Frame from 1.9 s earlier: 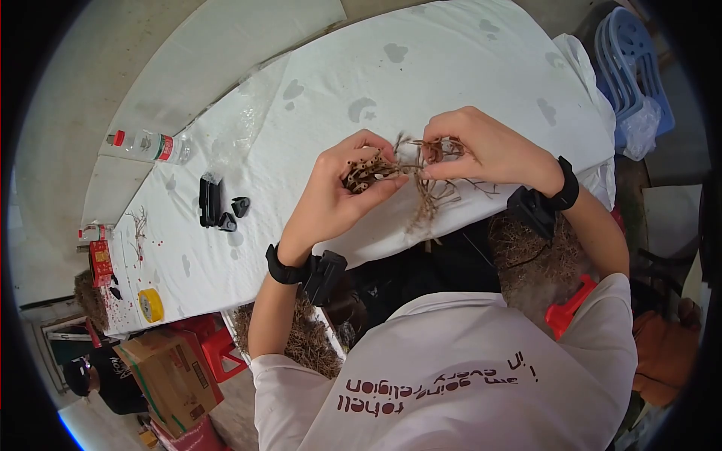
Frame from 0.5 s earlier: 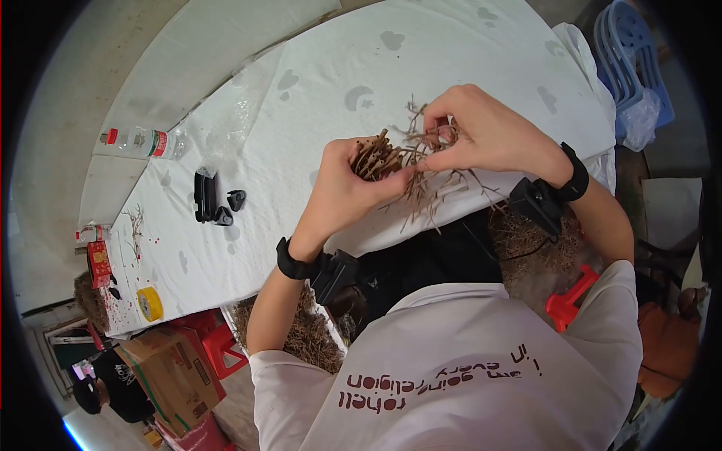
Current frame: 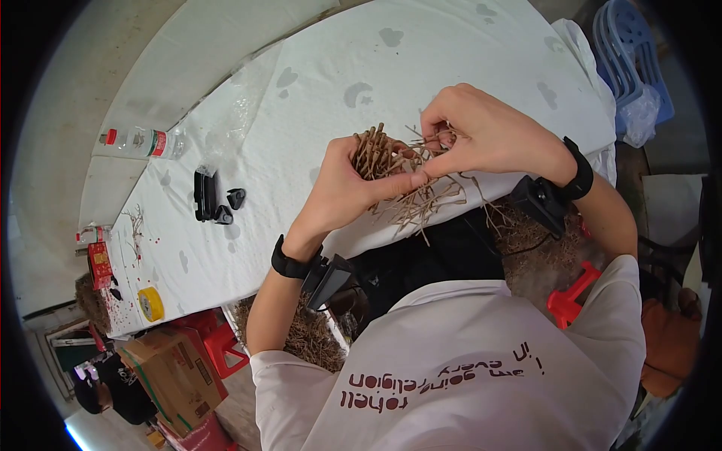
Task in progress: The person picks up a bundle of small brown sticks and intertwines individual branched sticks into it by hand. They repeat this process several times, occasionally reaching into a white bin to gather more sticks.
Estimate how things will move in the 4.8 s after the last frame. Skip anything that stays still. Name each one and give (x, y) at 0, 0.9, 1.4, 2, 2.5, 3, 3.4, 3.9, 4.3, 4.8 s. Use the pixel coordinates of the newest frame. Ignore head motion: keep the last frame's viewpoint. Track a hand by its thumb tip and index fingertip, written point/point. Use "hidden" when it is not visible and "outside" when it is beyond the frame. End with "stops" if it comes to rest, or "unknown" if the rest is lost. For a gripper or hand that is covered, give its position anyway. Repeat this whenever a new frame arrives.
bundle of short brown sticks: (376, 154) (380, 185) (385, 215) (326, 218) (410, 199) (362, 174) (355, 174) (332, 201) (265, 161) (278, 127)
bunch of branched brown twigs: (434, 160) (431, 178) (443, 199) (430, 153) (445, 155) (435, 158) (429, 173) (459, 159) (437, 90) (441, 136)
left hand: (419, 171)/(409, 173) (396, 179)/(397, 183) (395, 216)/(383, 224) (373, 222)/(337, 224) (425, 196)/(400, 186) (398, 178)/(382, 180) (393, 183)/(391, 183) (358, 223)/(352, 226) (295, 144)/(297, 154) (330, 125)/(309, 142)
right hand: (428, 171)/(446, 142) (430, 187)/(430, 172) (437, 215)/(442, 202) (425, 148)/(441, 138) (415, 152)/(436, 156) (411, 164)/(434, 179) (419, 175)/(445, 179) (459, 143)/(482, 134) (439, 84)/(445, 94) (447, 141)/(445, 131)

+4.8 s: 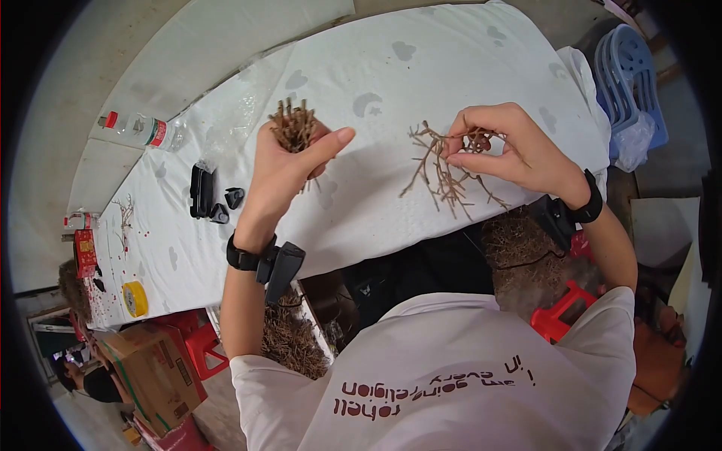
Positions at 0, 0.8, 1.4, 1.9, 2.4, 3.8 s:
bundle of short brown sticks: (294, 129) (363, 127) (374, 148) (366, 161) (330, 143) (252, 214)
bunch of branched brown twigs: (453, 153) (472, 155) (444, 152) (448, 156) (454, 168) (498, 129)
left hand: (348, 133)/(324, 147) (419, 158)/(385, 153) (427, 160)/(412, 167) (412, 186)/(383, 180) (375, 144)/(342, 154) (289, 228)/(283, 212)
right hand: (460, 159)/(458, 149) (454, 155)/(444, 151) (417, 150)/(422, 143) (429, 177)/(430, 173) (434, 192)/(440, 185) (471, 148)/(480, 146)

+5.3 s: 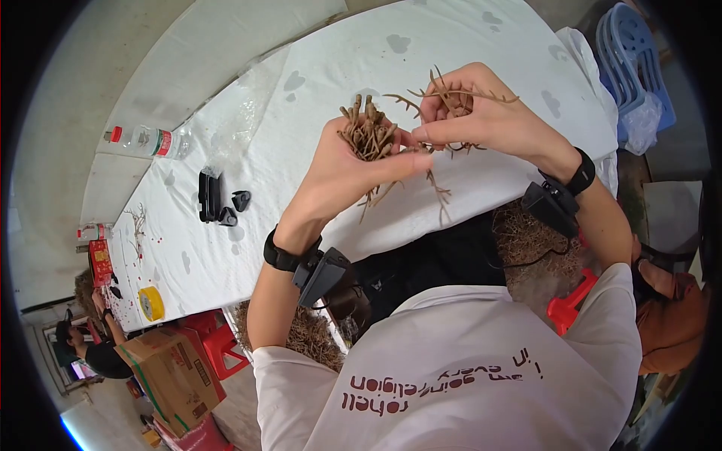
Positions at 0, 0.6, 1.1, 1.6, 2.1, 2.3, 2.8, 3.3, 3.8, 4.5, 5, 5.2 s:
bundle of short brown sticks: (369, 134) (383, 157) (381, 167) (374, 179) (366, 187) (366, 176) (329, 183) (356, 199) (359, 178) (368, 181) (371, 181) (376, 188)
bunch of branched brown twigs: (449, 109) (436, 131) (444, 144) (451, 156) (448, 197) (442, 190) (437, 165) (432, 152) (426, 140) (433, 148) (435, 140) (437, 151)
left hand: (434, 162)/(419, 149) (412, 188)/(414, 173) (405, 198)/(397, 182) (407, 207)/(393, 194) (409, 211)/(387, 202) (401, 194)/(381, 187) (392, 229)/(348, 193) (409, 228)/(357, 191) (423, 196)/(399, 175) (422, 192)/(386, 191) (407, 177)/(391, 181) (406, 191)/(400, 195)
right hand: (421, 140)/(431, 130) (424, 156)/(437, 137) (445, 193)/(429, 159) (437, 216)/(426, 180) (445, 234)/(430, 222) (434, 222)/(426, 211) (427, 211)/(429, 200) (416, 188)/(407, 156) (394, 175)/(383, 147) (400, 168)/(391, 156) (411, 161)/(407, 145) (422, 176)/(423, 163)

